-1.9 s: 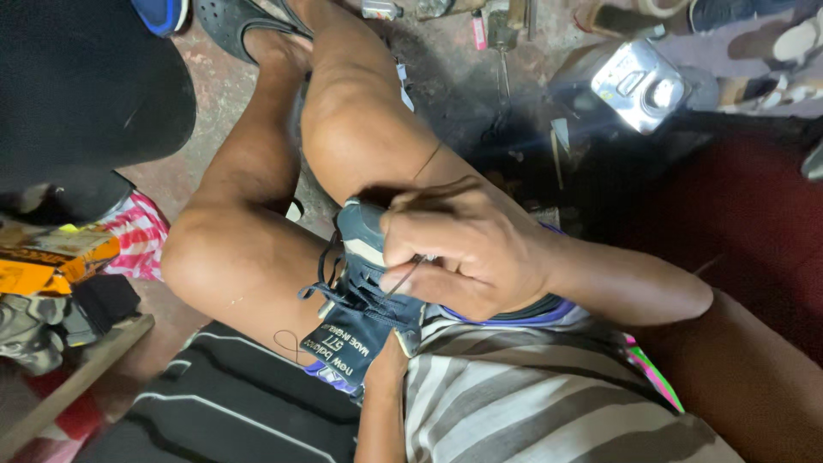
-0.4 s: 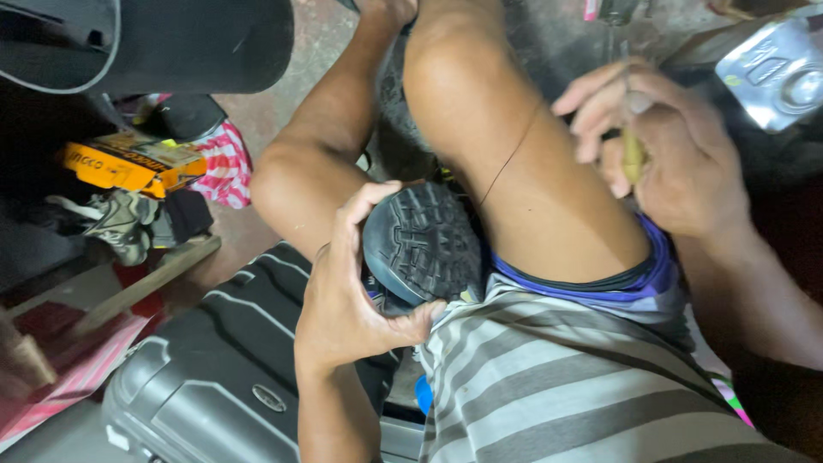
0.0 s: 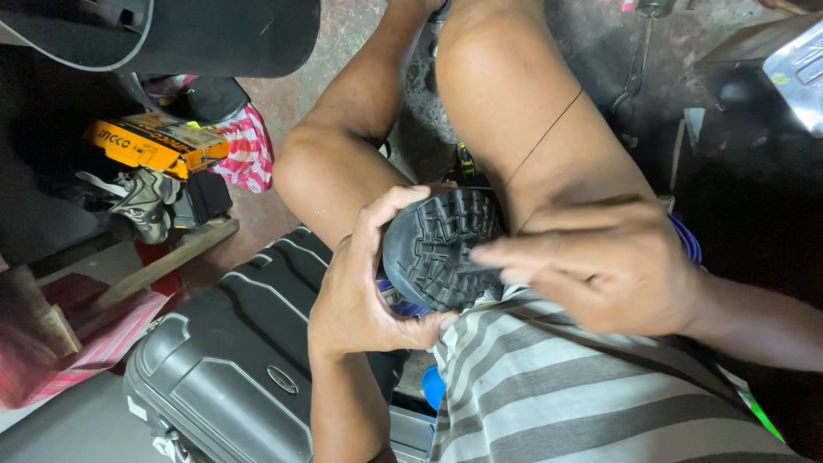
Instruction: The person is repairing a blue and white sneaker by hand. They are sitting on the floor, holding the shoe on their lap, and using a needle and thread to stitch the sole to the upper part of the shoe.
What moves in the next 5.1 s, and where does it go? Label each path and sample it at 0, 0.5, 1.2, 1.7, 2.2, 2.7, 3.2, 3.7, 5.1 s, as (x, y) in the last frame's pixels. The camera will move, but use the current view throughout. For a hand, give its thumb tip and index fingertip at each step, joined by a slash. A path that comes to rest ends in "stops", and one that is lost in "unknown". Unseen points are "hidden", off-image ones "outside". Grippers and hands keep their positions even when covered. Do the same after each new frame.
blue and white sneaker: (440, 248) (443, 250) (535, 221) (535, 233) (608, 207) (613, 170) (604, 178) (526, 219) (516, 232)
wooden-handled stitching awl: hidden hidden (568, 237) (571, 257) (636, 239) (646, 203) hidden hidden (750, 173)
black thread: (543, 138) (543, 138) (543, 138) (543, 138) (543, 138) (543, 138) (543, 138) (543, 138) (319, 271)
left hand: (460, 321)/(417, 191) (470, 313)/(422, 186) (557, 256)/(551, 152) (560, 283)/(545, 169) (622, 246)/(631, 138) (645, 212)/(635, 111) (654, 207)/(633, 99) (449, 264)/(433, 216) (437, 287)/(420, 272)
right hand: (516, 272)/(482, 244) (504, 292)/(460, 268) (636, 261)/(576, 229) (643, 279)/(584, 251) (724, 274)/(682, 234) (694, 223)/(670, 186) (674, 198)/(681, 195) (541, 307)/(542, 216) (506, 232)/(521, 208)

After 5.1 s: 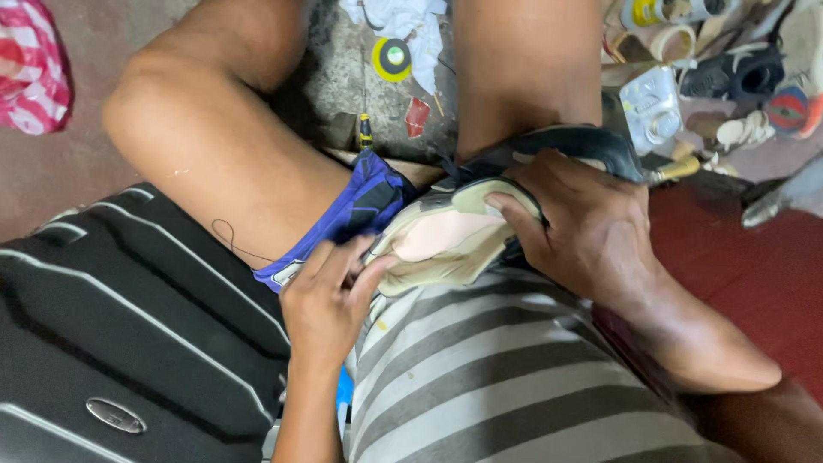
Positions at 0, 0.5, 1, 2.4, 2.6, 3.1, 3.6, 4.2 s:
blue and white sneaker: (495, 199) (493, 201) (497, 198) (497, 181) (513, 180) (480, 209) (454, 217) (465, 213)
wooden-handled stitching awl: (671, 171) (671, 171) (671, 171) (671, 171) (671, 171) (649, 172) (627, 172) (627, 172)
black thread: (229, 238) (228, 233) (459, 239) hidden hidden hidden hidden hidden
left hand: (385, 261)/(364, 244) (293, 291)/(257, 260) (440, 244)/(431, 230) (476, 249)/(475, 221) (479, 258)/(487, 221) (458, 217)/(455, 190) (432, 240)/(435, 218) (452, 193)/(455, 172)
right hand: (495, 197)/(512, 173) (492, 186)/(511, 159) (498, 192)/(510, 170) (480, 255)/(482, 234) (497, 279)/(481, 241) (571, 180)/(568, 122) (642, 178)/(611, 176) (671, 190)/(636, 165)

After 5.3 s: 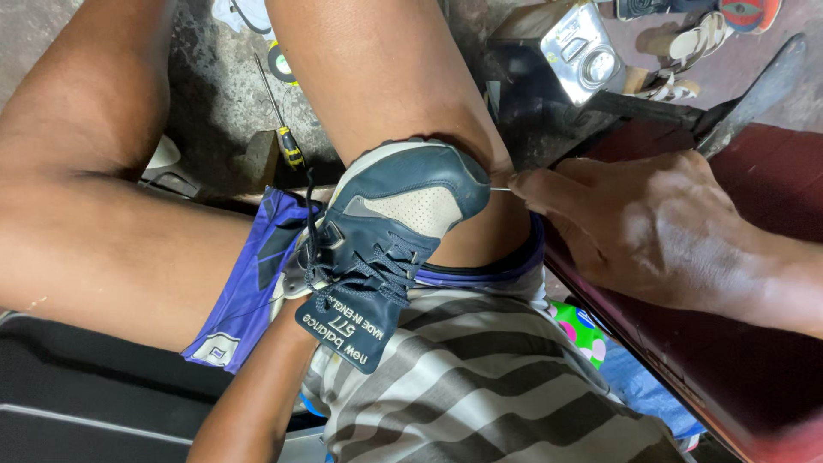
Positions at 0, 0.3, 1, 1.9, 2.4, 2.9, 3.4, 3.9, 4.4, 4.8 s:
blue and white sneaker: (386, 234) (387, 230) (389, 230) (375, 233) (371, 239) (368, 248) (375, 231) (376, 216) (366, 216) (370, 223)
wooden-handled stitching awl: (511, 189) (506, 185) (498, 184) (487, 194) (498, 203) (505, 193) (498, 191) (492, 189) (496, 165) (499, 180)
left hand: (360, 221)/(369, 205) (352, 220)/(364, 203) (367, 224)/(369, 200) (358, 238)/(361, 210) (330, 233)/(339, 199) (325, 253)/(337, 209) (290, 250)/(313, 185) (273, 237)/(302, 165) (289, 237)/(324, 170) (289, 246)/(331, 174)
right hand: (567, 211)/(528, 185) (556, 196)/(539, 184) (572, 192)/(519, 173) (520, 194)/(493, 193) (524, 203)/(504, 199) (531, 202)/(509, 185) (543, 201)/(503, 197) (502, 198)/(499, 181) (486, 192)/(523, 150) (508, 188)/(497, 174)

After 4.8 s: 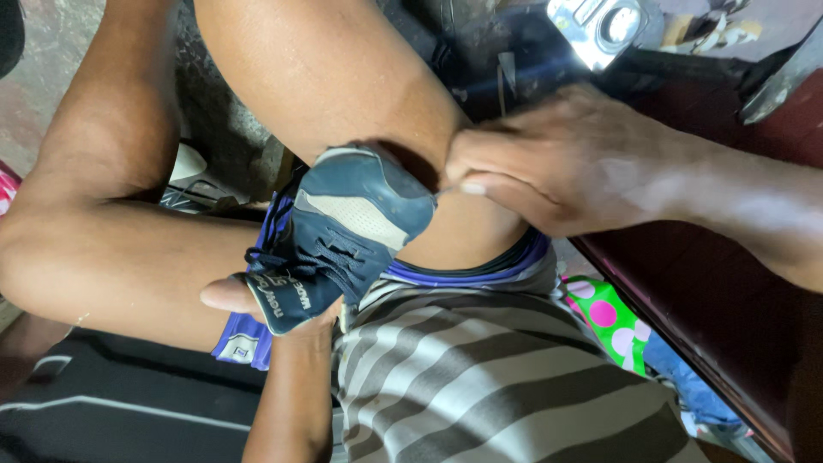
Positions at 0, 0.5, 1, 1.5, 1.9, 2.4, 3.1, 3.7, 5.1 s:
blue and white sneaker: (342, 234) (356, 231) (338, 223) (338, 231) (343, 232) (332, 228) (274, 245) (253, 269) (298, 222)
wooden-handled stitching awl: (441, 193) (458, 184) (431, 179) (434, 191) (471, 152) (435, 177) (433, 135) hidden (362, 229)
black thread: hidden hidden hidden hidden hidden hidden (383, 162) (390, 118) (390, 118)
left hand: (253, 267)/(305, 186) (249, 283)/(306, 192) (235, 286)/(304, 185) (225, 288)/(310, 182) (213, 285)/(302, 168) (206, 288)/(323, 175) (197, 271)/(290, 175) (219, 241)/(290, 174) (362, 249)/(344, 220)
right hand: (463, 195)/(456, 179) (522, 204)/(479, 191) (488, 173)/(462, 175) (432, 210)/(470, 179) (465, 204)/(530, 139) (408, 247)/(322, 174) (403, 157)/(361, 98) (344, 297)/(295, 306) (418, 257)/(365, 221)

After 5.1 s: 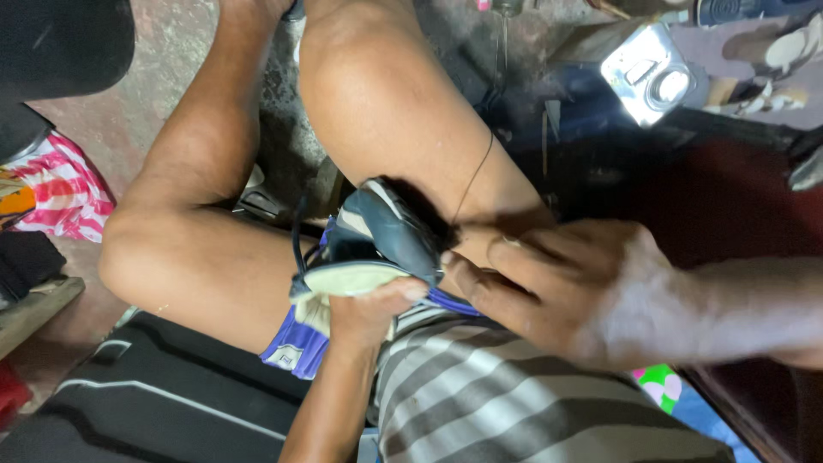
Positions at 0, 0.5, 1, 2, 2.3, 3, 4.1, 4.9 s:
blue and white sneaker: (370, 251) (376, 250) (377, 258) (361, 242) (330, 283) (343, 272) (350, 250) (379, 243)
wooden-handled stitching awl: (445, 268) (479, 237) (468, 252) (533, 179) (533, 179) (533, 179) (533, 179) (492, 212)
black thread: (476, 174) (476, 174) (476, 174) (476, 174) (290, 340) hidden hidden (490, 161)
left hand: (427, 282)/(409, 252) (450, 270)/(438, 249) (447, 273)/(436, 256) (331, 301)/(360, 285) (246, 348)/(272, 340) (339, 322)/(332, 308) (351, 299)/(363, 302) (376, 286)/(376, 266)
right hand: (495, 298)/(451, 261) (528, 269)/(483, 240) (492, 260)/(491, 258) (365, 369)/(342, 274) (364, 285)/(393, 268) (379, 287)/(403, 275) (373, 296)/(385, 278) (520, 222)/(502, 210)

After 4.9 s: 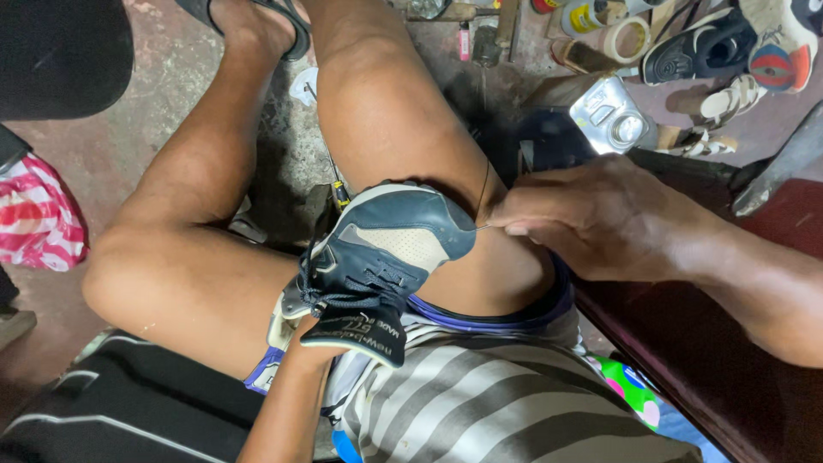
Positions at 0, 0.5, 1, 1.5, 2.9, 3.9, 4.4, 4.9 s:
blue and white sneaker: (375, 264) (366, 255) (361, 255) (346, 266) (389, 231) (397, 223) (382, 236) (392, 250)
wooden-handled stitching awl: (495, 224) (484, 216) (468, 218) hidden (539, 210) (545, 232) hidden hidden
black thread: (484, 186) (484, 186) (484, 186) hidden (521, 217) (518, 253) (521, 221) (491, 244)
left hand: (372, 307)/(372, 287) (349, 261)/(349, 234) (334, 260)/(337, 238) (317, 277)/(317, 257) (501, 250)/(502, 228) (520, 262)/(510, 172) (531, 275)/(507, 168) (544, 263)/(507, 148)
right hand: (521, 232)/(505, 221) (538, 239)/(500, 223) (522, 244)/(474, 217) (488, 235)/(471, 218) (520, 246)/(558, 200) (511, 271)/(507, 252) unknown

